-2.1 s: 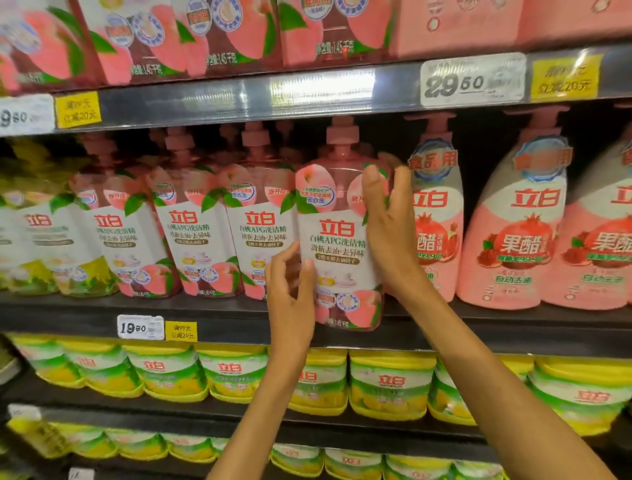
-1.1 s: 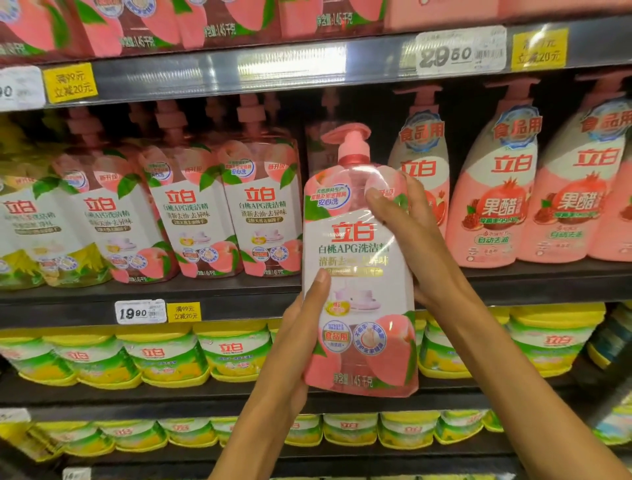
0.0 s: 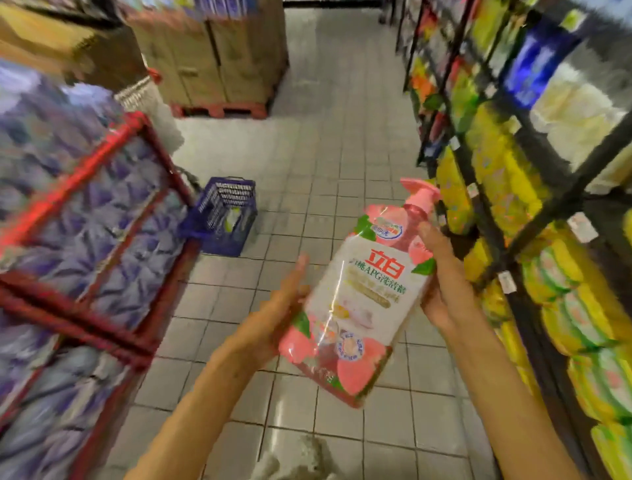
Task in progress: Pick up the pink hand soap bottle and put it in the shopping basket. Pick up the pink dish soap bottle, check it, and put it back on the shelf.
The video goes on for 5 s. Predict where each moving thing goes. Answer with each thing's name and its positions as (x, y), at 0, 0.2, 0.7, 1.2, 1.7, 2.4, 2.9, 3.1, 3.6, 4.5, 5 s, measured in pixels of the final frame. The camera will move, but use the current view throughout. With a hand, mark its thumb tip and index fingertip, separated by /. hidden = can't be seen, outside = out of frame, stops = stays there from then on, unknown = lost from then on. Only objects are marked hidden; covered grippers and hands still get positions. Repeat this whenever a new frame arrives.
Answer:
pink peach-label soap pump bottle: (360, 297) (291, 226) (239, 149) (207, 153) (222, 202) (224, 202) (226, 198) (226, 198) hidden hidden hidden
left hand: (315, 263)/(335, 303) (222, 233)/(262, 242) (224, 164)/(240, 175) (193, 166)/(199, 165) (211, 212)/(213, 208) (215, 212)/(218, 216) (210, 115)/(213, 119) (236, 133)/(237, 133) (356, 221)/(357, 231) outside unknown
right hand: (414, 227)/(398, 228) (331, 173)/(322, 181) (244, 114)/(247, 128) (213, 133)/(213, 142) (227, 192)/(226, 195) (233, 195)/(233, 197) (248, 129)/(248, 131) (270, 146)/(272, 147) (313, 292)/(319, 296) outside unknown

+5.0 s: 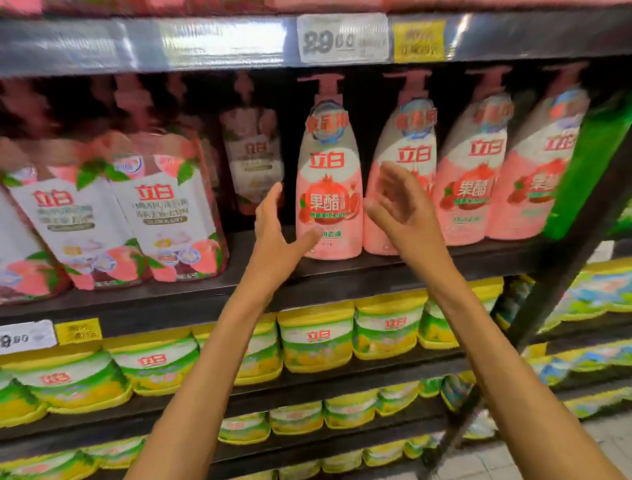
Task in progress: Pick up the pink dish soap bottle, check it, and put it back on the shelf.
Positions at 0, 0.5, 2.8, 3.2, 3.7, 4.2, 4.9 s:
pink pomegranate dish soap bottle: (329, 183) (324, 188) (330, 277) (345, 273) (323, 224) (323, 188) (321, 183)
left hand: (319, 228)/(283, 184) (328, 227)/(310, 209) (300, 306)/(330, 285) (311, 284)/(318, 266) (326, 256)/(309, 236) (325, 226)/(301, 196) (332, 229)/(307, 200)
right hand: (363, 207)/(378, 168) (310, 164)/(339, 142) (332, 171)/(320, 183) (353, 187)/(334, 186) (314, 190)/(330, 175) (314, 171)/(332, 148) (315, 171)/(337, 151)

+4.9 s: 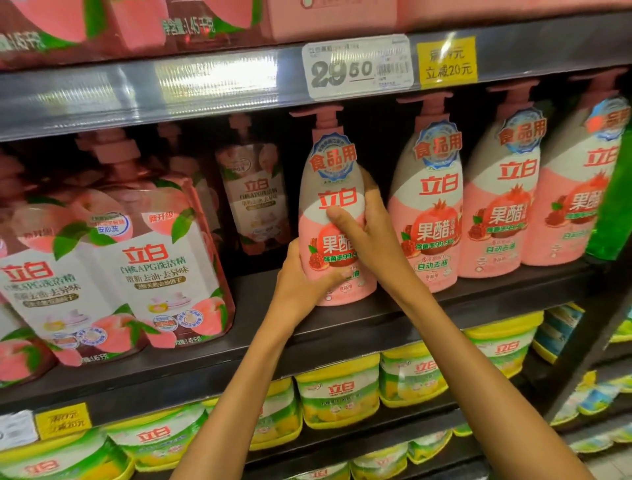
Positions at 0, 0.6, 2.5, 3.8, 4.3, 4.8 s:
pink pomegranate dish soap bottle: (429, 206) (429, 206) (502, 288) hidden (531, 290) (507, 278)
left hand: (350, 272)/(318, 239) (383, 263)/(353, 216) (468, 300)/(480, 296) unknown
right hand: (327, 209)/(349, 184) (421, 158)/(448, 130) (496, 180)/(475, 183) unknown

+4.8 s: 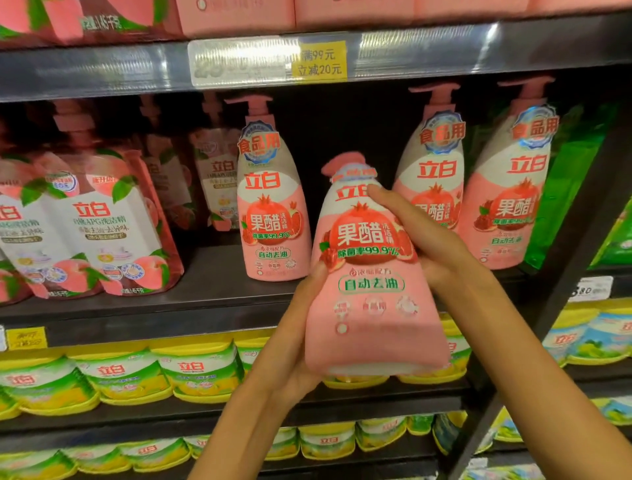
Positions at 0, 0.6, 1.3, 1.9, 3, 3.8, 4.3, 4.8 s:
pink pomegranate dish soap bottle: (371, 262) (357, 251) (356, 208) (346, 199) stops
pink pomegranate dish soap bottle: (433, 183) (433, 183) (433, 183) (433, 183) (438, 195) (496, 247) (502, 249) (508, 250)
left hand: (334, 270)/(362, 270) (376, 294)/(343, 258) (361, 239)/(324, 212) (364, 266)/(314, 224) (440, 244)/(396, 208) (470, 266)/(477, 264) unknown
right hand: (360, 193)/(347, 205) (350, 228)/(362, 184) (347, 188)/(360, 155) (341, 186)/(359, 174) (406, 178)/(441, 153) (498, 161)/(449, 164) unknown

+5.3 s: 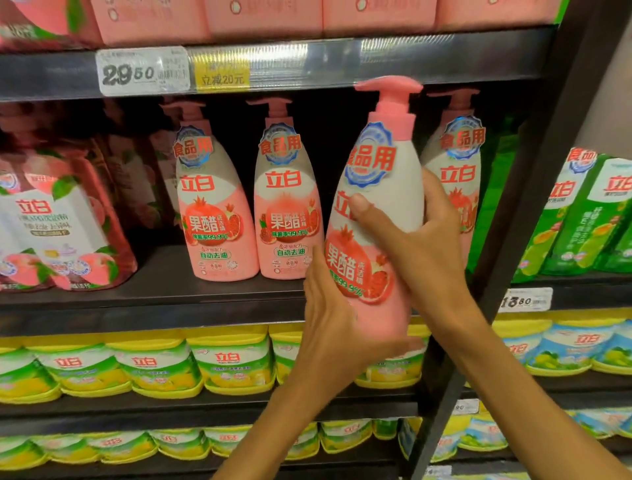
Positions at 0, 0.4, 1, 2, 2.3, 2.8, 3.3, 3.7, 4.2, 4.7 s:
pink pomegranate dish soap bottle: (375, 233) (373, 255) (360, 248) (363, 258) (377, 234) (364, 213) (369, 199) (366, 193) (361, 196) (361, 196)
pink pomegranate dish soap bottle: (454, 188) (454, 188) (454, 188) (454, 188) (454, 188) (454, 188) (454, 188) (454, 188) (454, 188) (441, 201)
left hand: (426, 342)/(329, 228) (390, 346)/(360, 252) (371, 345)/(348, 275) (361, 291)/(352, 276) (365, 285)/(340, 245) (363, 266)/(328, 228) (357, 274)/(325, 235) (349, 272)/(328, 238) (405, 273)/(397, 236) (421, 282)/(399, 235)
right hand: (351, 202)/(377, 170) (370, 227)/(352, 185) (351, 210)/(352, 173) (357, 190)/(358, 177) (364, 185)/(381, 162) (356, 178)/(373, 157) (370, 185)/(380, 150) (364, 187)/(382, 146) (433, 167)/(474, 134) (419, 181)/(465, 164)

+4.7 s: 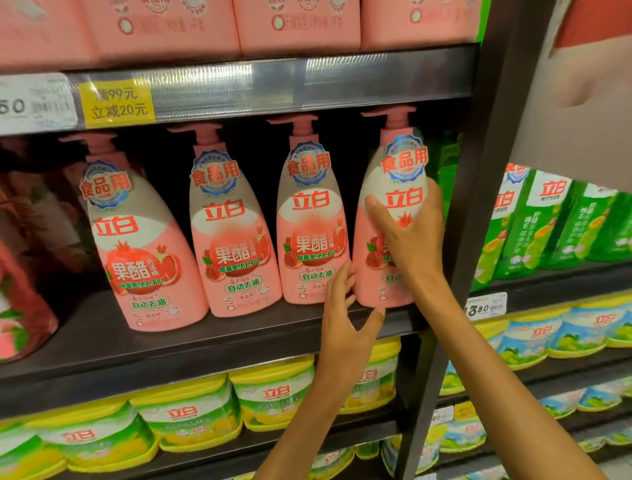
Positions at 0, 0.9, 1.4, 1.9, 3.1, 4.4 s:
pink pomegranate dish soap bottle: (392, 220) (329, 298) (363, 331) (387, 344) (377, 329) (320, 304)
left hand: (381, 306)/(354, 259) (309, 343)/(332, 326) (287, 350)/(322, 327) (334, 368)/(373, 351) (402, 451)/(355, 322) (288, 340)/(324, 332)
right hand: (367, 201)/(411, 179) (324, 217)/(303, 214) (377, 221)/(350, 236) (389, 237)/(363, 254) (371, 312)/(338, 247) (322, 255)/(309, 226)

